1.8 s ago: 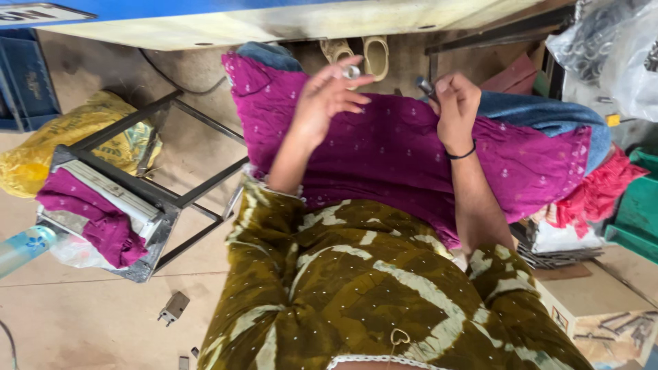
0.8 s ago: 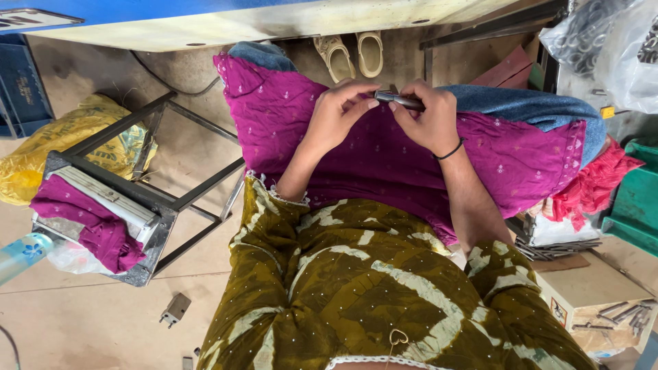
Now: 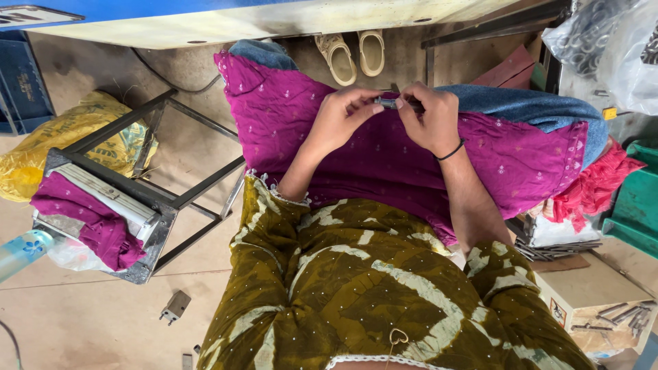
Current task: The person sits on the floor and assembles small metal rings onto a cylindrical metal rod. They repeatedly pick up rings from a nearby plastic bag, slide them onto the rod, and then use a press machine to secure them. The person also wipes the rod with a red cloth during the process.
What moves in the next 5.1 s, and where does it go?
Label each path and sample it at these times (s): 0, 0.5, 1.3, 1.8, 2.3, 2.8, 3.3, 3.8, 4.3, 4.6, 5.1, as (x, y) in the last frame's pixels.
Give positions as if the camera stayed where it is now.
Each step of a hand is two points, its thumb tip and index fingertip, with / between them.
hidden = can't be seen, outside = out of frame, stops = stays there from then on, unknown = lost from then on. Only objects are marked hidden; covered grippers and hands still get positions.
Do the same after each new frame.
small metal ring: (375, 102) (373, 106) (384, 111) (378, 115) (376, 113) (376, 111) (383, 111) (384, 112) (383, 108) (375, 106) (377, 103)
left hand: (379, 109)/(381, 94) (382, 115)/(387, 96) (374, 109)/(396, 105) (371, 113)/(383, 112) (369, 113)/(388, 105) (371, 120)/(372, 103) (379, 120)/(378, 104) (379, 121)/(379, 105) (369, 102)/(389, 101) (369, 101)/(382, 101) (360, 90)/(366, 89)

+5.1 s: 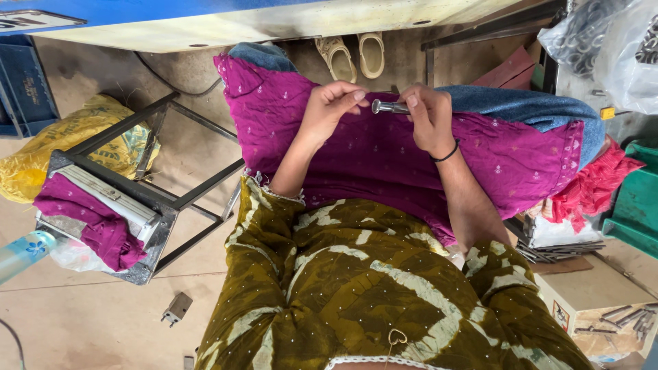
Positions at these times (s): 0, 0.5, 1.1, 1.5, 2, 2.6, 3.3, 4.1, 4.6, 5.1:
cylindrical metal rod: (396, 108) (396, 107) (396, 108) (397, 109) (408, 94) (411, 121) (432, 146) (452, 143) (444, 140) (444, 138)
small metal ring: (376, 106) (375, 105) (375, 107) (377, 107) (377, 67) hidden hidden outside hidden hidden
left hand: (360, 92)/(365, 91) (356, 86)/(353, 75) (362, 91)/(373, 77) (373, 105)/(386, 100) (372, 73)/(382, 57) (409, 88)/(420, 88) (464, 124)/(467, 122) (471, 112)/(473, 116) (462, 106)/(461, 112) (462, 106)/(463, 112)
right hand: (410, 94)/(403, 105) (408, 92)/(402, 104) (409, 94)/(402, 106) (411, 93)/(402, 106) (426, 91)/(417, 102) (415, 131)/(427, 113) (488, 139)/(498, 127) outside (579, 40)/(593, 28) (579, 36)/(589, 32)

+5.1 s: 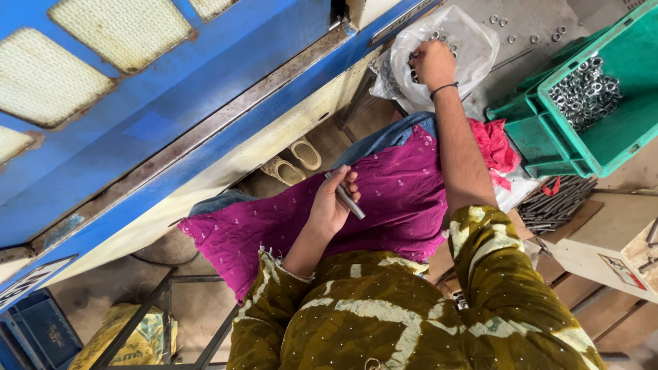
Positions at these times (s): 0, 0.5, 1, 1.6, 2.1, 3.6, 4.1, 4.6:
cylindrical metal rod: (347, 196) (345, 198) (340, 199) (293, 210) (292, 208) (295, 204) stops
left hand: (342, 168)/(347, 171) (341, 170)/(347, 172) (332, 170)/(339, 173) (277, 186)/(283, 177) (284, 186)/(288, 179) (289, 183)/(293, 181) (289, 183)/(293, 179) (289, 184)/(294, 176)
right hand: (413, 63)/(417, 58) (414, 58)/(417, 54) (427, 55)/(429, 53) (303, 167)/(297, 168) (297, 177)/(297, 179) (298, 177)/(295, 173) (297, 184)/(292, 170) (300, 180)/(294, 163)

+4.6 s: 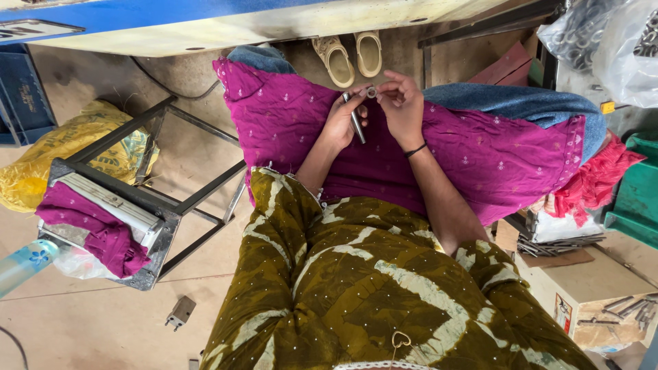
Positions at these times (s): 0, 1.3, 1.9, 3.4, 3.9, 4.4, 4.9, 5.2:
cylindrical metal rod: (355, 119) (390, 81) outside outside outside outside outside outside
small metal ring: (371, 91) (460, 45) (514, 23) hidden hidden hidden hidden hidden
left hand: (363, 92)/(370, 86) (412, 32)/(406, 60) outside outside outside outside outside outside
right hand: (378, 95)/(386, 72) (486, 57)/(473, 47) (561, 41)/(531, 27) outside outside outside outside outside

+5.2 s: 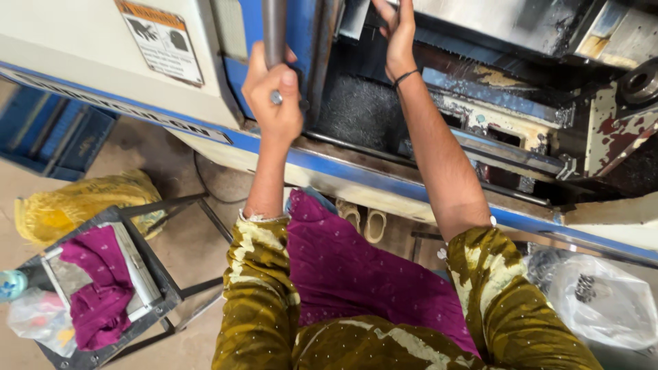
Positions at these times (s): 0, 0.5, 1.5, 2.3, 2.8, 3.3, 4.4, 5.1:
cylindrical metal rod: (277, 98) (302, 105) (483, 155) (586, 206) (579, 228) (521, 314) (478, 323) hidden
blue sliding machine door: (269, 41) (274, 44) (387, 0) (444, 46) (363, 47) stops
red cloth: outside outside outside outside outside outside outside (547, 337)
left hand: (292, 69)/(293, 80) (319, 77)/(318, 88) (520, 147)/(501, 158) (625, 213)/(588, 213) (614, 239)/(585, 234) (545, 326)/(526, 331) (500, 330)/(490, 347) (470, 288)/(478, 269)
right hand: outside outside outside outside outside outside outside (477, 286)/(475, 277)

